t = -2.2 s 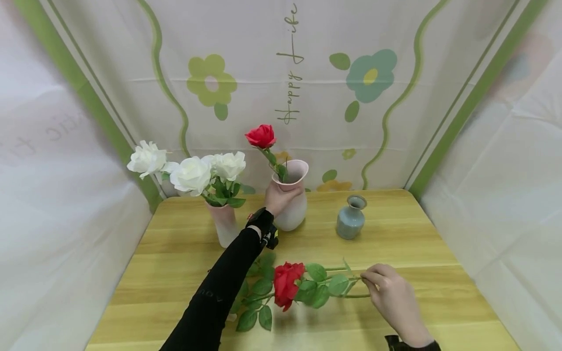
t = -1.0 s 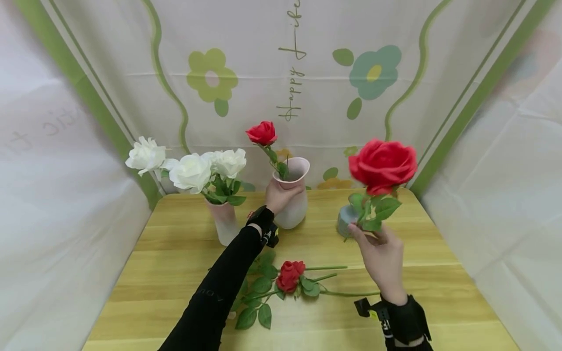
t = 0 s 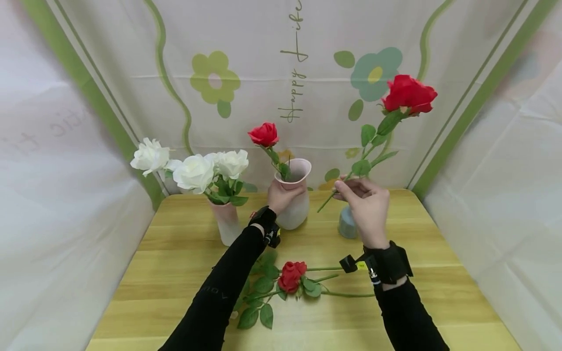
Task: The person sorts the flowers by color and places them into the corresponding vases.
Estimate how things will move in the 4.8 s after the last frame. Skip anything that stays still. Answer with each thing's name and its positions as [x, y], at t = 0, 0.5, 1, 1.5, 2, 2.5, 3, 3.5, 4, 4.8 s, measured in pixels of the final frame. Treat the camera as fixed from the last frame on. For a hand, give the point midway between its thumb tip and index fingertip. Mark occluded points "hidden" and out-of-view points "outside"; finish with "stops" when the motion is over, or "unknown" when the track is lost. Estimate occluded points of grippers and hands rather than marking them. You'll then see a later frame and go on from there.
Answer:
red rose: [389, 121] [384, 105] [323, 109] [280, 122] [269, 166] [273, 164] stops
right hand: [340, 184] [328, 158] [305, 158] [291, 168] [300, 170] [317, 184] [318, 224] [328, 263] [332, 286] [344, 289]

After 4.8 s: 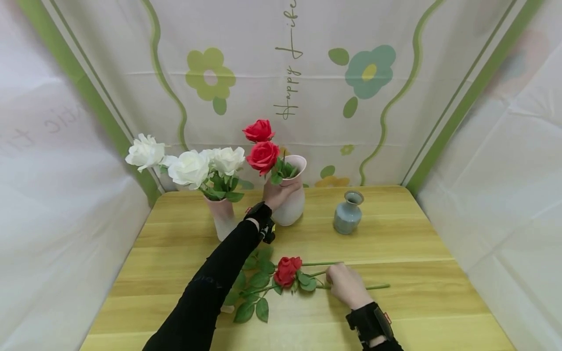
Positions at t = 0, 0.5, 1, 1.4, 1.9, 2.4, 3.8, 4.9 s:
red rose: [305, 281] [305, 280] [305, 275] [303, 272] [299, 269] [300, 250] [372, 205] [414, 172]
right hand: [339, 283] [333, 289] [340, 284] [340, 285] [330, 277] [332, 263] [357, 230] [377, 186]

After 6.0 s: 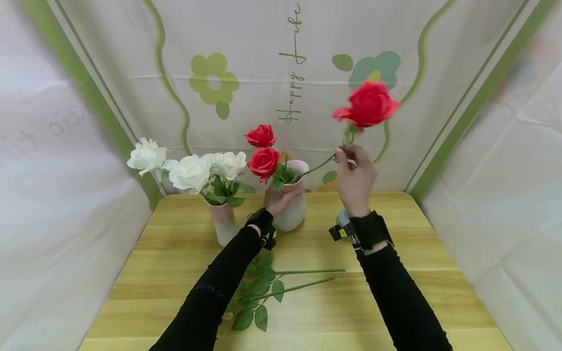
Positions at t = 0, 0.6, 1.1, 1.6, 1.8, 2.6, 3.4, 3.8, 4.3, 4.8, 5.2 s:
red rose: [353, 131] [303, 138] [290, 153] [287, 183] stops
peach rose: [251, 303] [251, 303] [251, 303] [251, 303] [251, 303] [251, 303] [251, 303] [252, 304] [271, 307] [234, 303] [274, 322]
left hand: [295, 180] [295, 180] [297, 181] [293, 181] [293, 181] [296, 181] [328, 230] [342, 222] [355, 214] [356, 218] [356, 219]
right hand: [340, 149] [309, 150] [300, 162] [322, 181] [331, 194] [332, 290] [312, 290] [312, 293] [312, 296] [314, 299] [317, 297]

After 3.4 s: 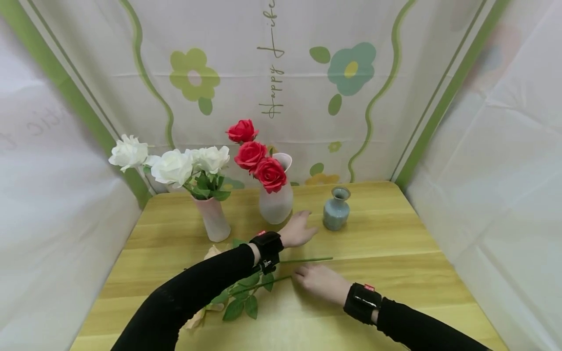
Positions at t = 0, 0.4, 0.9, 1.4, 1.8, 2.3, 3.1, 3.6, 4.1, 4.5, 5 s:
peach rose: [236, 293] [238, 293] [257, 294] [221, 293] [260, 309] [278, 307] [330, 298] [349, 189] [396, 166] [444, 143] [454, 134]
left hand: [314, 220] [327, 212] [339, 204] [341, 207] stops
right hand: [299, 278] [300, 281] [300, 285] [302, 287] [305, 285] [329, 276] [345, 259] [341, 248] unknown

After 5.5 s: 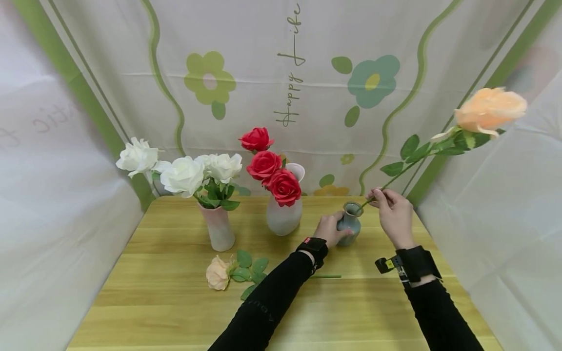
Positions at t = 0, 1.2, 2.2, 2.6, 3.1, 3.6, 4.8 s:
peach rose: [446, 143] [343, 180] stops
peach rose: [243, 273] [243, 273] [243, 273] [243, 273] [243, 273] [243, 273] [310, 331]
right hand: [375, 194] [361, 205] [357, 247] [339, 279] [332, 282] [327, 283] [345, 276]

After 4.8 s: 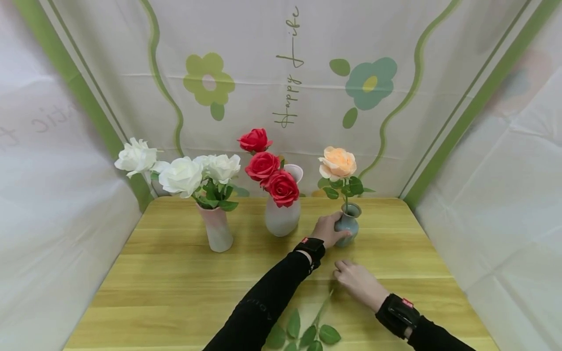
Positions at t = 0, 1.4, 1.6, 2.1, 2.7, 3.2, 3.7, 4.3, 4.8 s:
peach rose: [308, 331] hidden [413, 204] [463, 169] [490, 162] [493, 160] [494, 160] [436, 138] [392, 136]

